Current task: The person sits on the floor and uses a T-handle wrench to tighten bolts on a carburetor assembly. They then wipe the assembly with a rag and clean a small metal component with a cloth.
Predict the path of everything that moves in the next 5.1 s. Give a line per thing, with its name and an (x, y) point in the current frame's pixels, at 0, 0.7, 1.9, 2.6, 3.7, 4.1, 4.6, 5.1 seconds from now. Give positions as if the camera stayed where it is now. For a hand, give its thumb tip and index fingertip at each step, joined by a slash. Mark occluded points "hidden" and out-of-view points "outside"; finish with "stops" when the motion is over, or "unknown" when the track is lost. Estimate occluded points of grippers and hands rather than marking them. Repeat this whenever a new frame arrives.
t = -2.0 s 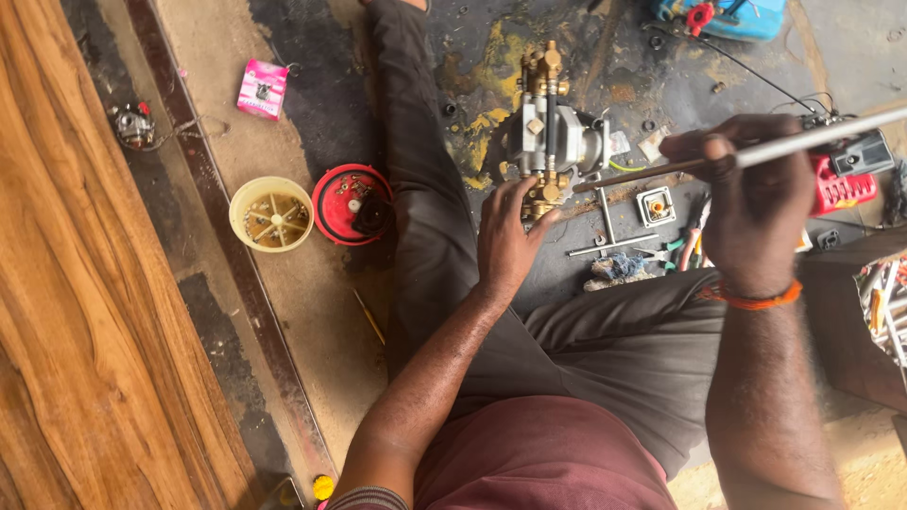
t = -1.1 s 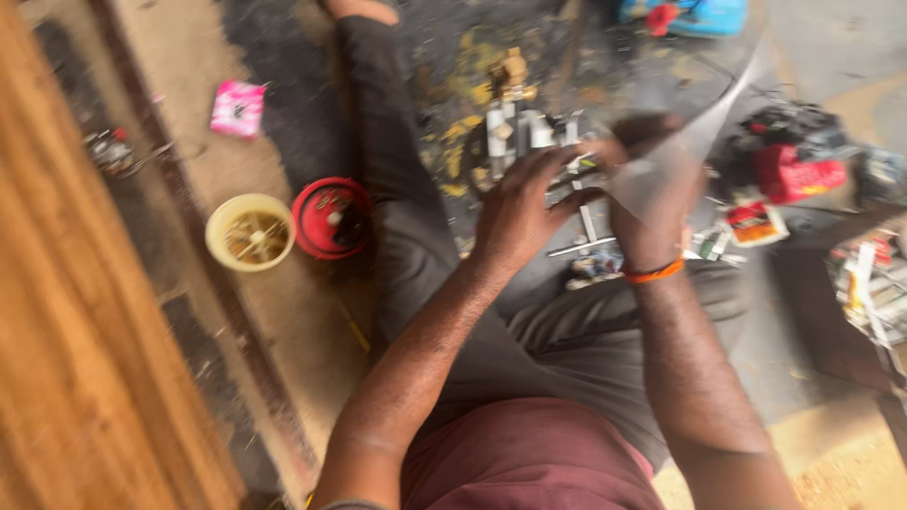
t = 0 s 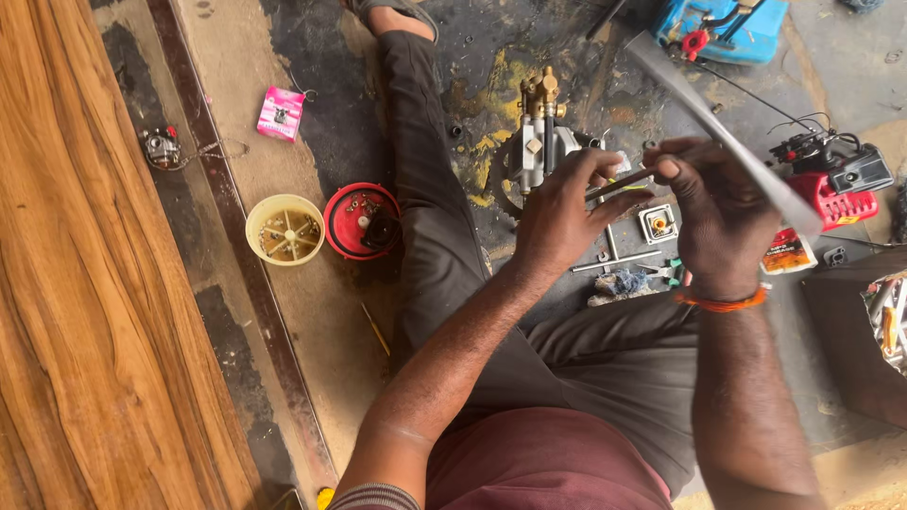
long steel T-handle wrench: (666, 169) (661, 167) (639, 183) (616, 168) (681, 163) (628, 135) (605, 147) (560, 179)
left hand: (646, 195)/(618, 160) (629, 204)/(620, 173) (558, 221)/(506, 166) (550, 209)/(510, 171) (559, 214)/(507, 184) (553, 203)/(509, 194) (554, 202)/(512, 195) (560, 208)/(517, 190)
right hand: (662, 166)/(672, 163) (637, 157)/(674, 135) (654, 147)/(658, 93) (624, 134)/(635, 83) (786, 121)/(721, 170) (777, 61)/(698, 134) (713, 72)/(660, 130) (558, 145)/(556, 84)

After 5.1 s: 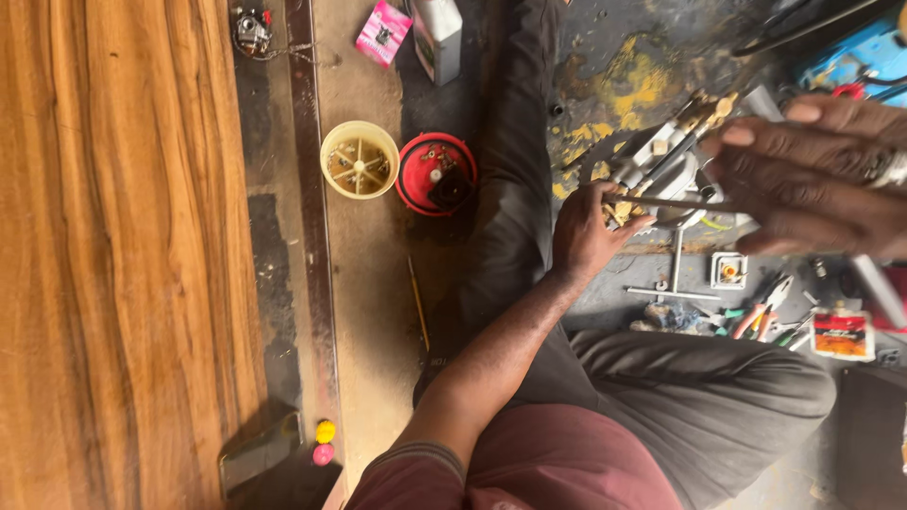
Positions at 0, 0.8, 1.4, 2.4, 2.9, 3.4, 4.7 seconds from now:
long steel T-handle wrench: (723, 207) (696, 216) (709, 227) (887, 208) outside outside outside
silver and brass carburetor assembly: (666, 163) (665, 160) (659, 168) (679, 165) (656, 190) (653, 183) (688, 180)
left hand: (650, 225)/(610, 191) (643, 215)/(606, 189) (641, 217)/(602, 188) (662, 216)/(612, 154) (708, 163)/(691, 106) (714, 164)/(700, 114) (490, 240)/(447, 222)
right hand: (744, 169)/(769, 98) (743, 229)/(765, 133) (732, 268)/(752, 190) outside outside outside outside

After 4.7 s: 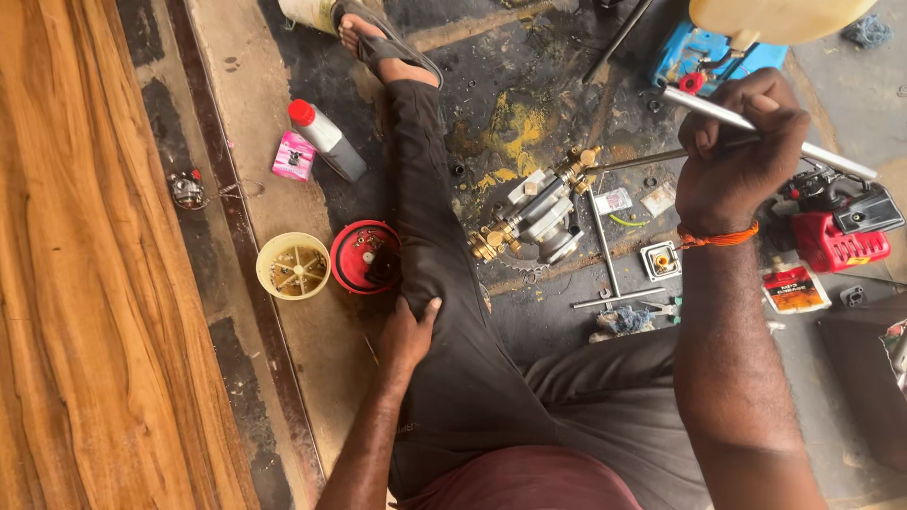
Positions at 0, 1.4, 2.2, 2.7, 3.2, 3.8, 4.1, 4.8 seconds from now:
long steel T-handle wrench: (687, 152) (693, 159) (731, 162) (707, 149) (689, 149) (704, 152) (674, 169) (681, 150)
silver and brass carburetor assembly: (539, 210) (553, 223) stops
left hand: (438, 304)/(402, 299) (608, 193)/(577, 150) (612, 220)/(594, 174) (614, 216)/(593, 189) (612, 219)/(592, 167) (617, 223)/(597, 181) (630, 215)/(620, 190) (619, 220)/(598, 180)
right hand: (807, 113)/(737, 144) (790, 75)/(674, 69) (898, 100)/(806, 172) (877, 103)/(781, 150) (711, 125)/(714, 94) (678, 149)/(703, 99) (632, 175)/(642, 191) (672, 182)/(695, 121)

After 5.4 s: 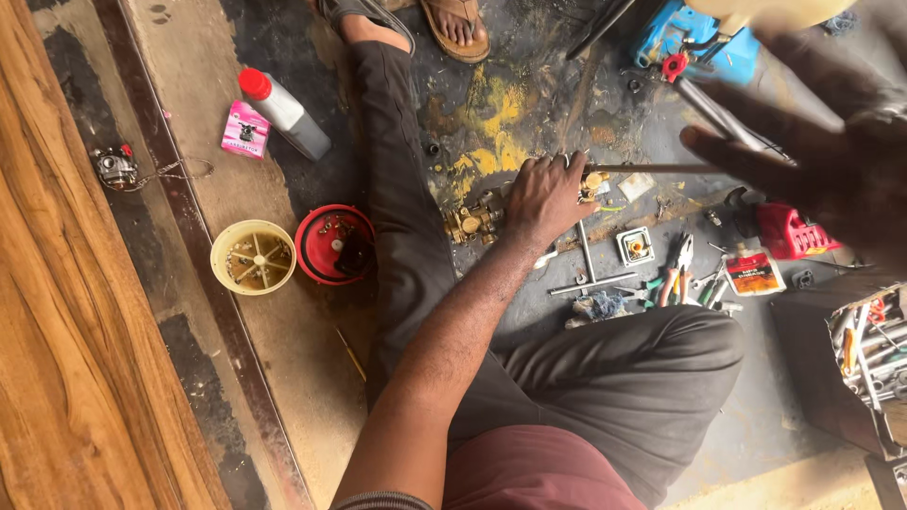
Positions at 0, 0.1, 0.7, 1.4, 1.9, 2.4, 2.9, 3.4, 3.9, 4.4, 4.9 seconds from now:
long steel T-handle wrench: (701, 169) (707, 167) (703, 157) (738, 166) (734, 165) (697, 192) (696, 191) (704, 159) (758, 182) (718, 157) (672, 189)
left hand: (596, 208)/(575, 152) (593, 208)/(574, 156) (591, 198)/(577, 155) (595, 197)/(568, 137) (593, 193)/(564, 140) (591, 195)/(566, 140) (588, 191)/(568, 151) (591, 185)/(559, 139) (596, 190)/(565, 144) (595, 188)/(562, 140) (592, 193)/(553, 156)
right hand: (729, 201)/(670, 147) (728, 185)/(678, 136) (834, 110)/(821, 158) (902, 135)/(812, 158) (879, 150)/(791, 173) (677, 204)/(731, 170) (758, 140)/(767, 171) (812, 77)/(790, 127) (888, 147)/(861, 164) (888, 129)/(775, 156) (670, 213)/(697, 150)

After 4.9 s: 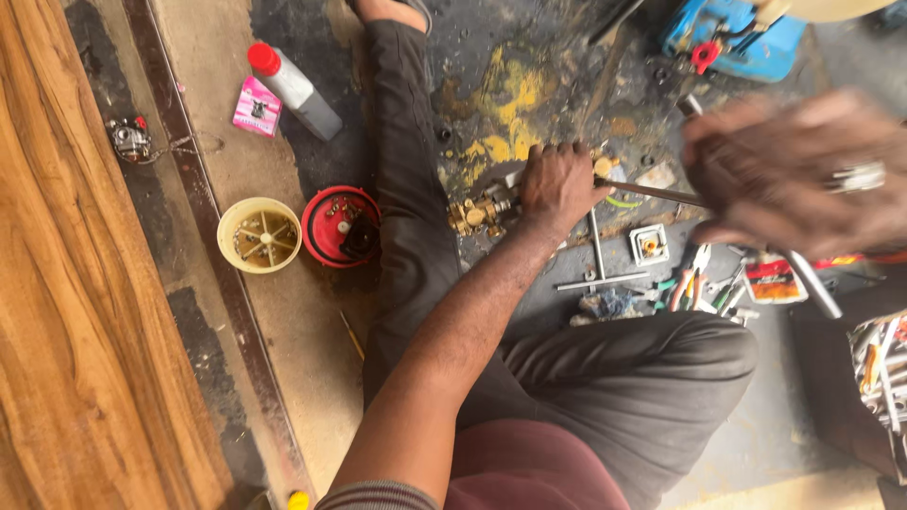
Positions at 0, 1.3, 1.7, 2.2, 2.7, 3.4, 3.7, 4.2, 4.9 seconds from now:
long steel T-handle wrench: (694, 200) (744, 140) (689, 165) (668, 183) (729, 157) (714, 270) (651, 245) (601, 265) (600, 232)
left hand: (608, 193)/(570, 151) (617, 199)/(582, 154) (605, 209)/(584, 149) (599, 207)/(589, 148) (605, 189)/(583, 146) (564, 133)/(520, 130) (559, 128)/(514, 123) (558, 130)/(522, 124) (559, 129)/(519, 134)
right hand: (690, 225)/(724, 159) outside/(817, 141) (733, 146)/(747, 126) (660, 210)/(693, 158) (900, 115)/(772, 126) outside/(824, 291) (840, 213)/(746, 257) (618, 283)/(635, 225) (771, 198)/(659, 226)

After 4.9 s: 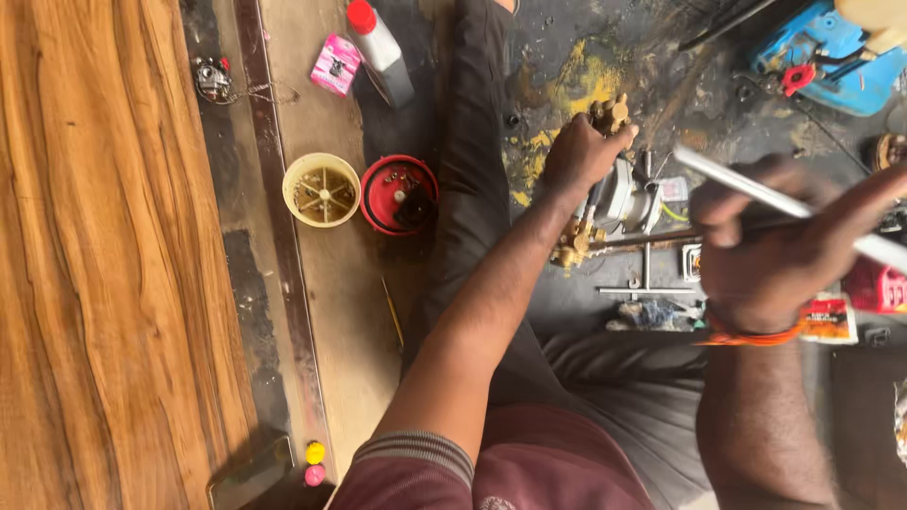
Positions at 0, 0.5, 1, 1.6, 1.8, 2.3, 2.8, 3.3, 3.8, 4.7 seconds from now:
long steel T-handle wrench: (701, 232) (678, 226) (659, 230) (746, 225) (884, 296) (615, 294) (622, 291) stops
silver and brass carburetor assembly: (607, 188) (610, 191) (611, 190) (605, 185) (613, 184) (613, 184) (613, 184) (616, 183) (620, 197) (611, 234)
left hand: (636, 132)/(591, 131) (643, 138)/(597, 127) (639, 141)/(604, 129) (637, 123)/(591, 127) (609, 122)/(585, 104) (460, 306)/(427, 280) (491, 276)/(434, 244) (488, 272)/(435, 240) (568, 248)/(538, 190) (566, 279)/(572, 221)
right hand: (898, 226)/(756, 239) (860, 201)/(726, 218) (629, 261)/(676, 206) outside/(821, 179) outside (624, 239)/(599, 253) (671, 248)/(651, 247) (684, 183)/(653, 188) (683, 201)/(649, 199) (671, 198)/(681, 196)

